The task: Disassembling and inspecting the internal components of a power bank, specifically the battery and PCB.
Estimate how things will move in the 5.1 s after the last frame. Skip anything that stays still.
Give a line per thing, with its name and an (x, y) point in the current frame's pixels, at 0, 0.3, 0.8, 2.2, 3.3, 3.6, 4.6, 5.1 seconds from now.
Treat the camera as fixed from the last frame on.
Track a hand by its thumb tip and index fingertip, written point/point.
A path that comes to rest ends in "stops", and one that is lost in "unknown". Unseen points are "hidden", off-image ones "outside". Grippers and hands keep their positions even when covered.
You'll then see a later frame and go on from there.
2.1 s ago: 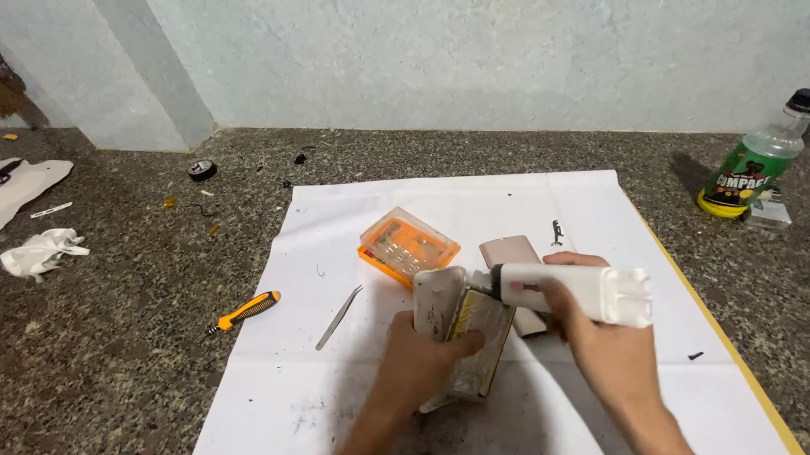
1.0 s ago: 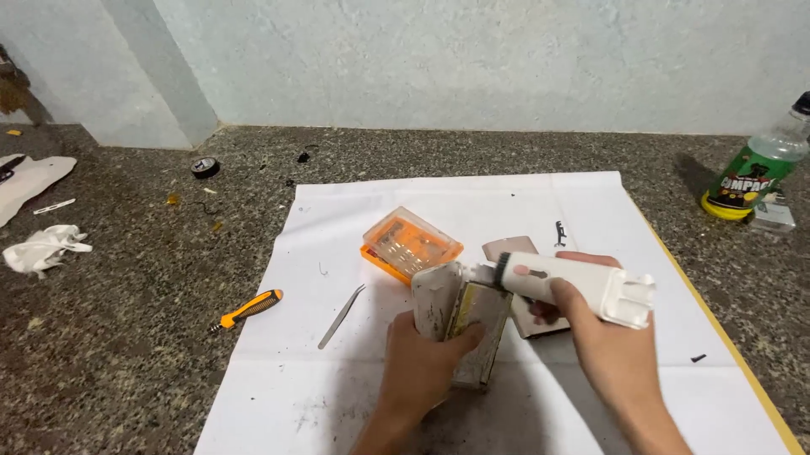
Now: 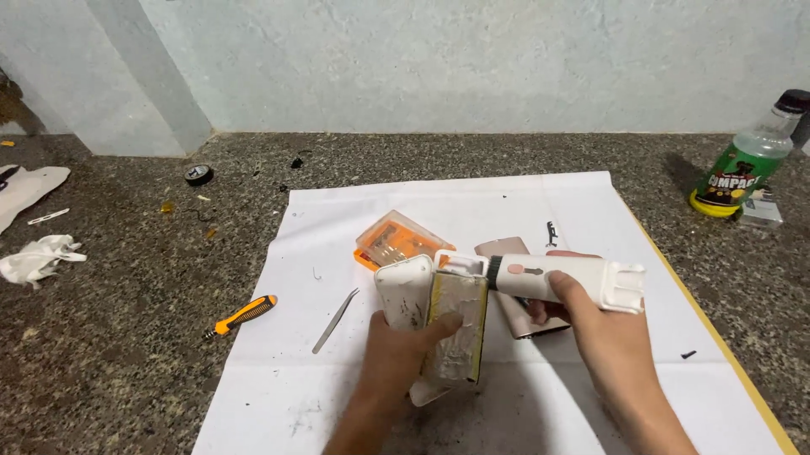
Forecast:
white cleaning brush with black bristles: (567, 281) (587, 267) (544, 290) (550, 286) (547, 310) (553, 317) (558, 306) (554, 306)
silver battery with yellow edges: (456, 327) (458, 334) (465, 349) (482, 314) (441, 329) (450, 335) (451, 339) (452, 328)
scuffed white power bank cover: (408, 313) (410, 314) (423, 320) (429, 336) (402, 298) (409, 301) (417, 300) (405, 299)
white power bank housing with black pad: (459, 264) (472, 269) (487, 283) (517, 355) (435, 393) (438, 402) (439, 403) (452, 395)
left hand: (459, 315)/(412, 308) (463, 318)/(440, 303) (471, 328)/(460, 316) (411, 280)/(464, 299) (440, 312)/(455, 324) (448, 320)/(468, 327) (453, 323)/(466, 337) (450, 313)/(462, 320)
right hand: (561, 276)/(553, 279) (565, 268)/(584, 236) (499, 305)/(524, 266) (519, 299)/(535, 262) (547, 289)/(533, 291) (562, 288)/(548, 314) (560, 283)/(550, 312) (554, 277)/(540, 303)

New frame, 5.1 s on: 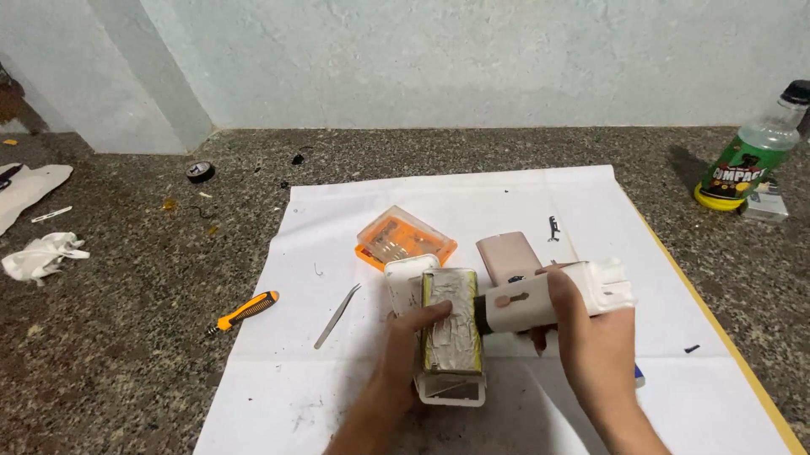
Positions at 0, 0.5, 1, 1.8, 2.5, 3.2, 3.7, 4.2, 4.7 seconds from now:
white cleaning brush with black bristles: (554, 298) (543, 315) (548, 306) (541, 303) (544, 305) (547, 307) (543, 317) (543, 305) (544, 312)
right hand: (554, 270)/(540, 296) (544, 287)/(535, 303) (550, 278)/(533, 292) (535, 288)/(529, 285) (540, 281)/(527, 290) (546, 281)/(530, 288) (544, 282)/(521, 303) (548, 278)/(532, 298) (540, 284)/(523, 298)

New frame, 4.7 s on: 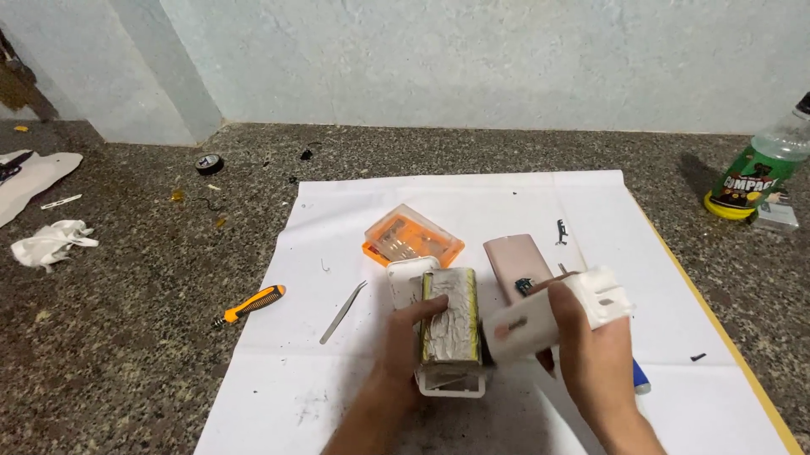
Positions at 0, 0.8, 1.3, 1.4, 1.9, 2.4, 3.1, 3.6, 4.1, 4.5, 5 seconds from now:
white cleaning brush with black bristles: (553, 315) (552, 323) (546, 327) (551, 319) (522, 329) (496, 344) (518, 335) (512, 330) (526, 317) (526, 317) (508, 333)
silver battery with yellow edges: (451, 316) (448, 315) (448, 313) (449, 311) (440, 292) (436, 290) (445, 290) stops
white power bank housing with black pad: (451, 380) (449, 377) (449, 374) (453, 372) hidden hidden (456, 346) (453, 341) (466, 340) (463, 341) (459, 344)
left hand: (447, 301)/(471, 311) (443, 300)/(465, 306) (444, 298)/(460, 301) (446, 297)/(461, 308) (455, 299)/(447, 281) (445, 294)/(416, 308) (452, 301)/(445, 286) (452, 299)/(447, 287) (457, 301)/(451, 292) stops
right hand: (551, 287)/(532, 301) (548, 291)/(533, 304) (539, 303)/(529, 303) (547, 291)/(531, 301) (499, 328)/(505, 307) (479, 353)/(484, 329) (498, 339)/(508, 316) (483, 342)/(498, 311) (495, 325)/(517, 299) (506, 318)/(517, 299) (485, 337)/(489, 320)

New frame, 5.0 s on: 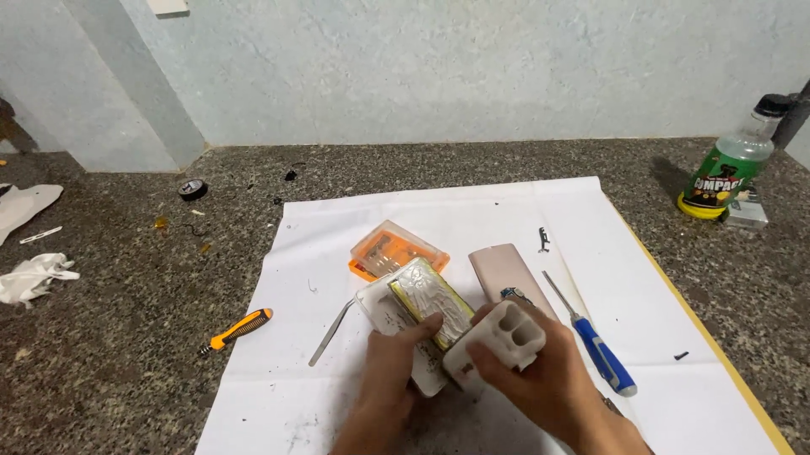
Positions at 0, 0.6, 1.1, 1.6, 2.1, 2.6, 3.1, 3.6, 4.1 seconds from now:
white cleaning brush with black bristles: (494, 344) (495, 339) (480, 373) (489, 410) (479, 396) (490, 403) stops
silver battery with yellow edges: (432, 301) (432, 303) (422, 302) (413, 292) (396, 285) (408, 287) (420, 287) (431, 288) (424, 286)
scuffed white power bank cover: (392, 317) (389, 317) (378, 314) (371, 312) (356, 309) (368, 309) (379, 312) stops
white power bank housing with black pad: (448, 357) (443, 361) (434, 355) (434, 344) (425, 326) (435, 335) (447, 335) (450, 348) (444, 340)
small blue circuit board: (515, 296) (515, 296) (515, 296) (515, 296) (515, 296) (510, 314) (498, 307) (458, 347) (452, 352)
left hand: (444, 316)/(440, 307) (439, 313)/(433, 300) (427, 312)/(422, 312) (417, 306)/(409, 296) (406, 301)/(400, 295) (421, 307)/(409, 296) (427, 306)/(418, 287) (438, 307)/(432, 300) (433, 304)/(430, 287)
right hand: (472, 348)/(475, 331) (482, 331)/(485, 317) (456, 367)/(463, 362) (455, 385)/(489, 403) (478, 333)/(464, 342) (511, 323)/(525, 294) (504, 313)/(492, 318) (485, 339)/(473, 324) (468, 357)/(461, 334)

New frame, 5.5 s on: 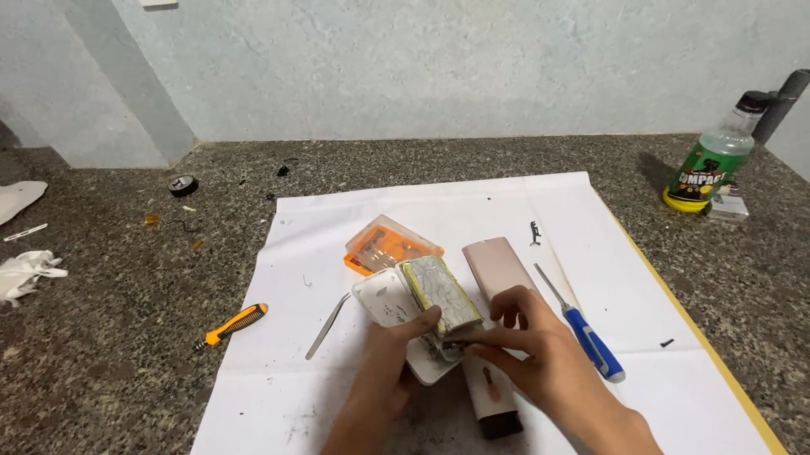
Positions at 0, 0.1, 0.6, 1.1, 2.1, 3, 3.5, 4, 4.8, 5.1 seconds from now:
silver battery with yellow edges: (439, 294) (438, 295) (437, 294) (440, 296) (436, 297) (431, 281) (435, 275) (437, 289) (455, 351) (459, 371)
scuffed white power bank cover: (395, 311) (395, 312) (395, 311) (399, 312) (396, 314) (394, 306) (399, 307) (406, 320) (363, 356) (367, 356)
white power bank housing with black pad: (451, 348) (450, 348) (443, 350) (441, 346) (439, 347) (447, 337) (460, 328) (475, 322) (472, 359) (471, 373)
small blue circuit board: (458, 341) (457, 342) (450, 342) (450, 348) (455, 341) (461, 333) (472, 327) (489, 322) (499, 306) (490, 318)
left hand: (441, 310)/(434, 286) (440, 310)/(438, 291) (433, 304)/(433, 291) (440, 310)/(439, 292) (435, 310)/(436, 295) (435, 307)/(427, 284) (446, 307)/(440, 294) (441, 316)/(432, 285) (369, 305)/(345, 354) (447, 331)/(413, 293)
right hand: (472, 355)/(459, 335) (473, 353)/(463, 338) (473, 359)/(453, 335) (461, 357)/(450, 340) (496, 353)/(448, 339) (483, 326)/(487, 357) (474, 323)/(486, 360) (491, 314)/(475, 320) (500, 306)/(481, 309) (490, 319)/(470, 321)

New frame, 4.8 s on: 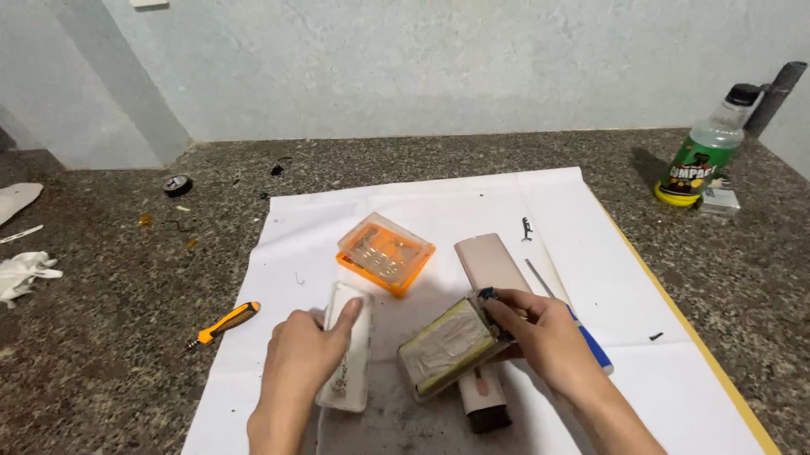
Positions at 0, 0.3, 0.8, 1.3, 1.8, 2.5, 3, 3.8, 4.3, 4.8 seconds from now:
silver battery with yellow edges: (445, 346) (449, 366) (459, 340) (367, 359) (405, 408) (406, 411) (399, 381) (401, 405) (406, 408) (402, 400)
white power bank housing with black pad: (462, 354) (461, 368) (484, 341) (467, 368) (461, 391) (458, 392) (441, 379) (455, 397) (459, 399) (453, 392)
small blue circuit board: (489, 301) (480, 313) (482, 311) (497, 306) (468, 328) (465, 333) (457, 321) (475, 337) (473, 353) (457, 325)
left hand: (359, 301)/(336, 350) (436, 326)/(403, 289) (482, 366)/(462, 298) (366, 298)/(375, 276) (465, 346)/(472, 356) (465, 338)/(472, 336) (442, 312)/(424, 316) (456, 341)/(468, 340) (465, 344)/(462, 340) (445, 316)/(438, 315)
right hand: (489, 301)/(471, 304) (479, 314)/(461, 316) (483, 312)/(469, 309) (496, 300)/(489, 293) (470, 324)/(461, 316) (469, 331)/(461, 321) (470, 329)/(461, 307) (483, 315)/(480, 308) (471, 321)/(460, 307) (464, 346)/(453, 318)

